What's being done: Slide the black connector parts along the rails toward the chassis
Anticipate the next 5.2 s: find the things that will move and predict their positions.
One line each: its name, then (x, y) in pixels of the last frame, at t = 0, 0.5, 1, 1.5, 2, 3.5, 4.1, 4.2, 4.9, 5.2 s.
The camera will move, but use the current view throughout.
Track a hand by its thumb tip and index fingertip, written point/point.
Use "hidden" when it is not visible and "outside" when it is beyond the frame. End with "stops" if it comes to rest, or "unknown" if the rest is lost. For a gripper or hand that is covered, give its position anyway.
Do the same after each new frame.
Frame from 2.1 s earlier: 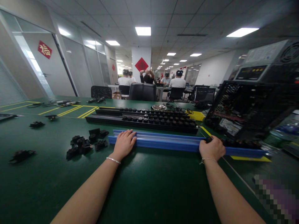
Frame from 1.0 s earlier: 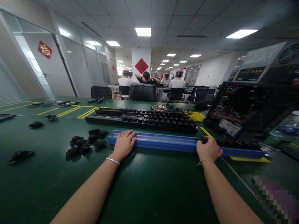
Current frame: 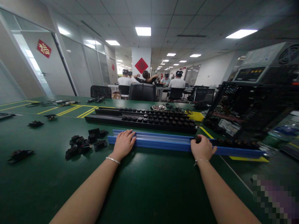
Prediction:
black connector part: (198, 139) (193, 139) (192, 139) (189, 139) (185, 139) (176, 137) (169, 137) (168, 137) (163, 137) (161, 137)
right hand: (195, 140)/(197, 136) (191, 140)/(193, 136) (189, 140)/(191, 136) (187, 140)/(189, 135) (183, 139)/(185, 135) (174, 138)/(176, 134) (171, 139)/(172, 134) (170, 139)/(171, 134) (165, 142)/(165, 135) (163, 143)/(162, 135)

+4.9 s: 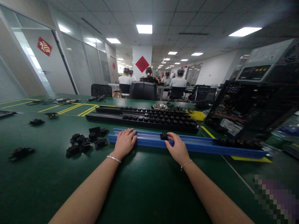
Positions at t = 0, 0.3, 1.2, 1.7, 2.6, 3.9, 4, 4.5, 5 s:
black connector part: (164, 136) (162, 136) (159, 135) (155, 135) (150, 134) (143, 134) (142, 134) (137, 133) (133, 132)
left hand: (136, 136)/(137, 132) (136, 136)/(136, 132) (140, 138)/(141, 131) (149, 144)/(153, 134) (151, 145)/(154, 135) (150, 142)/(148, 134) (149, 140)/(147, 134) (143, 137)/(142, 135) (138, 135)/(137, 136)
right hand: (167, 141)/(167, 134) (164, 143)/(163, 134) (162, 145)/(162, 138) (158, 146)/(157, 138) (159, 148)/(153, 140) (160, 149)/(154, 140) (160, 150)/(154, 140) (160, 150)/(154, 140) (161, 149)/(156, 139)

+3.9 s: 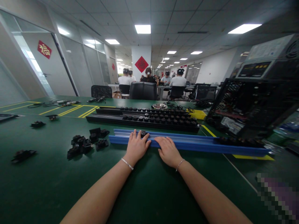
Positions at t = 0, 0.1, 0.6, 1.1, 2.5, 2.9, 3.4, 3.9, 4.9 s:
black connector part: (143, 134) (142, 134) (137, 133) (133, 132) (121, 131) (117, 131) (113, 131) (105, 131) hidden
left hand: (150, 142)/(148, 134) (149, 141)/(147, 134) (143, 137)/(142, 135) (138, 135)/(137, 136) (126, 133)/(126, 136) (121, 133)/(121, 136) (117, 132)/(117, 135) (109, 130)/(108, 132) (94, 135)/(92, 134)
right hand: (160, 149)/(154, 140) (160, 149)/(154, 140) (160, 150)/(154, 140) (162, 149)/(157, 139) (165, 146)/(160, 139) (165, 146)/(160, 139) (165, 146)/(160, 139) (167, 146)/(162, 139) (166, 146)/(162, 139)

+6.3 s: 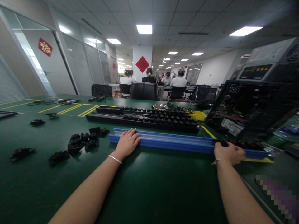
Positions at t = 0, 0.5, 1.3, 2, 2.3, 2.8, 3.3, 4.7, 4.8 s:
black connector part: (224, 143) (220, 143) (215, 141) (209, 140) (207, 140) (203, 140) (200, 140) (189, 139) (188, 139)
right hand: (218, 142)/(223, 142) (215, 141)/(219, 141) (209, 141)/(214, 142) (204, 140)/(209, 142) (202, 140)/(208, 141) (198, 139)/(204, 142) (195, 139)/(201, 141) (186, 138)/(190, 140) (185, 138)/(190, 140)

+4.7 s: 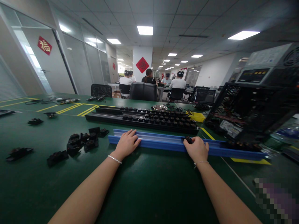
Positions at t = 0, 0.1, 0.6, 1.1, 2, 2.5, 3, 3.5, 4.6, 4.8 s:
black connector part: (189, 140) (188, 140) (187, 140) (184, 140) (178, 139) (175, 138) (170, 138) (166, 137) (163, 137) (162, 137)
right hand: (185, 139)/(190, 141) (185, 139)/(190, 141) (184, 139)/(188, 141) (181, 139)/(186, 141) (178, 140)/(180, 140) (175, 140)/(177, 140) (173, 141)/(173, 140) (171, 142)/(170, 140) (167, 144)/(167, 139) (167, 145)/(166, 139)

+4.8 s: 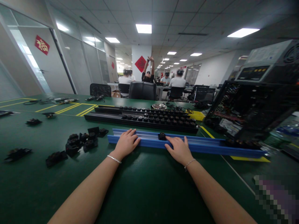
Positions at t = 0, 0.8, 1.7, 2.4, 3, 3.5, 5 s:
black connector part: (162, 136) (158, 135) (154, 134) (151, 135) (147, 135) (145, 134) (135, 133)
left hand: (140, 139)/(138, 139) (142, 140)/(141, 139) (151, 147)/(154, 138) (150, 146)/(155, 135) (149, 145)/(152, 136) (151, 144)/(150, 135) (141, 137)/(140, 135)
right hand: (166, 144)/(165, 138) (162, 145)/(162, 137) (159, 145)/(158, 137) (158, 148)/(155, 138) stops

